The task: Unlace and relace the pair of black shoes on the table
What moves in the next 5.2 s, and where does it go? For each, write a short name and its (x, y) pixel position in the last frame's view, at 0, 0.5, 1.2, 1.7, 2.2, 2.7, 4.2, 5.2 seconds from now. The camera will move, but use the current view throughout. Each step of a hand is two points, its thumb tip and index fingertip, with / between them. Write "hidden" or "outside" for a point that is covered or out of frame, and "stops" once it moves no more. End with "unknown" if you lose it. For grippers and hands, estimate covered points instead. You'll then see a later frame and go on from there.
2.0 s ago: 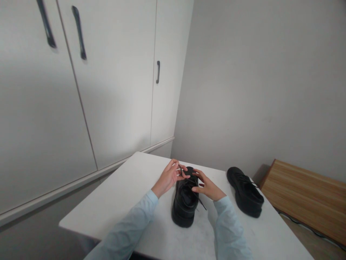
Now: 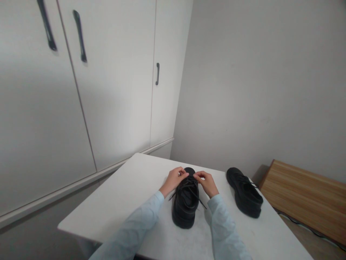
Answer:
left hand: (188, 174)/(187, 176) (185, 174)/(183, 177) (184, 175)/(181, 179) (185, 174)/(185, 174) (190, 177)/(189, 178) (188, 175)/(187, 177) (184, 174)/(182, 177) (181, 176)/(179, 180)
right hand: (193, 175)/(194, 177) (195, 174)/(196, 178) (195, 176)/(199, 181) (195, 176)/(196, 177) (192, 176)/(194, 179) (194, 174)/(196, 180) (194, 178)/(199, 182) (196, 183)/(202, 186)

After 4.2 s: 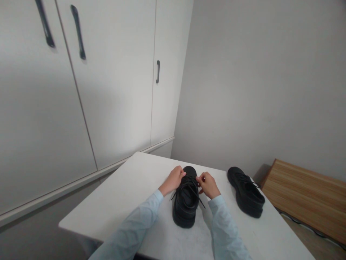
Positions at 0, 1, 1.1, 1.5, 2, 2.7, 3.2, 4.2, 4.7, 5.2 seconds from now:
left hand: (184, 172)/(183, 176) (181, 175)/(179, 179) (182, 175)/(179, 179) (185, 174)/(184, 174) (192, 179)/(190, 179) (189, 175)/(186, 177) (187, 176)/(190, 178) (186, 175)/(185, 178) (183, 178)/(180, 181) (181, 182)/(177, 183)
right hand: (195, 177)/(200, 182) (197, 182)/(202, 185) (196, 182)/(203, 185) (197, 176)/(199, 178) (192, 176)/(193, 178) (195, 175)/(198, 180) (198, 176)/(200, 175) (195, 178)/(200, 182) (200, 182)/(204, 183) (202, 186)/(204, 186)

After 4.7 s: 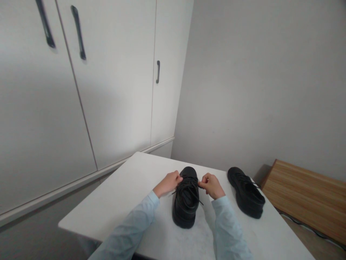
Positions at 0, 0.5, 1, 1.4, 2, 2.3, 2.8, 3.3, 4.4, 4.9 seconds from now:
black shoelace: (189, 183) (189, 184) (189, 184) (188, 184) (183, 184) (182, 184) (186, 181) (194, 173) (191, 180) (191, 189)
left hand: (182, 178)/(179, 182) (181, 182)/(177, 184) (180, 185)/(176, 186) (181, 183)/(176, 184) (182, 183)/(177, 184) (182, 182)/(177, 184) (182, 179)/(180, 179) (193, 194)/(195, 171) unknown
right hand: (199, 183)/(204, 183) (202, 186)/(204, 186) (202, 187)/(204, 188) (200, 183)/(203, 184) (186, 192)/(185, 184) (187, 190)/(183, 184) (190, 182)/(186, 184) (195, 173)/(193, 175) (193, 184)/(189, 190) (192, 198)/(188, 204)

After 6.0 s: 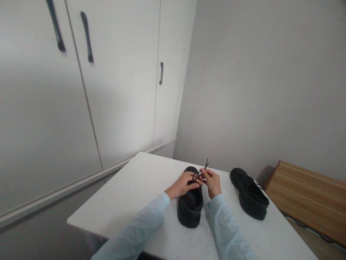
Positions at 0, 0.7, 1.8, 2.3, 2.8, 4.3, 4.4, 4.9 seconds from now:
left hand: (201, 186)/(203, 184) (197, 178)/(196, 179) (194, 174)/(193, 174) (195, 177)/(193, 177) (196, 182)/(195, 178) (187, 168)/(187, 176) (186, 167)/(187, 174) (182, 162)/(182, 171)
right hand: (201, 168)/(200, 171) (199, 171)/(196, 176) (192, 180)/(189, 180) (197, 174)/(196, 176) (197, 175)/(197, 174) (203, 173)/(202, 175) (204, 172)/(203, 175) (208, 172)/(207, 177)

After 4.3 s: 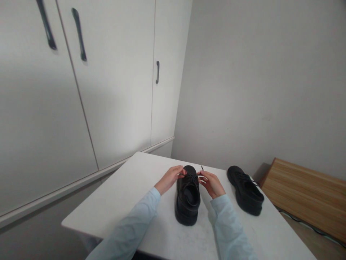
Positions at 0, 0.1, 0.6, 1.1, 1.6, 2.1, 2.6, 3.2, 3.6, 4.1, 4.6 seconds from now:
left hand: (184, 167)/(184, 175) (183, 165)/(184, 173) (179, 161)/(179, 170) (179, 161)/(177, 169) (181, 164)/(177, 172) (189, 182)/(187, 180) (188, 181)/(185, 181) (183, 182)/(186, 179) (183, 179)/(185, 181) (184, 179)/(187, 179) (189, 177)/(192, 174)
right hand: (200, 171)/(199, 174) (201, 171)/(199, 173) (204, 170)/(203, 175) (201, 173)/(202, 177) (202, 171)/(201, 176) (195, 179)/(197, 179) (196, 183)/(199, 191) (196, 183)/(190, 182) (195, 179)/(190, 177) (195, 179)/(190, 177) (196, 177)/(192, 181)

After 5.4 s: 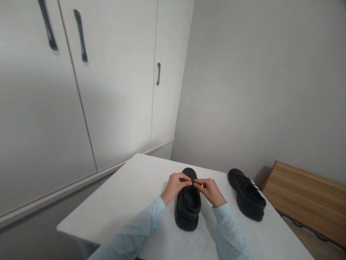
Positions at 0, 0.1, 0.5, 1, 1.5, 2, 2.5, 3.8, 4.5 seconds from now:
left hand: (193, 183)/(191, 182) (193, 183)/(192, 183) (192, 184)/(191, 184) (191, 183)/(192, 183) (190, 183)/(191, 183) (185, 182)/(186, 184) (190, 184)/(187, 185) (185, 186)/(181, 187) (186, 183)/(182, 185)
right hand: (193, 184)/(189, 183) (193, 184)/(190, 183) (193, 185)/(189, 183) (194, 183)/(192, 182) (195, 184)/(196, 185) (200, 184)/(200, 186) (194, 183)/(199, 187) (199, 187)/(202, 195) (198, 187)/(201, 195)

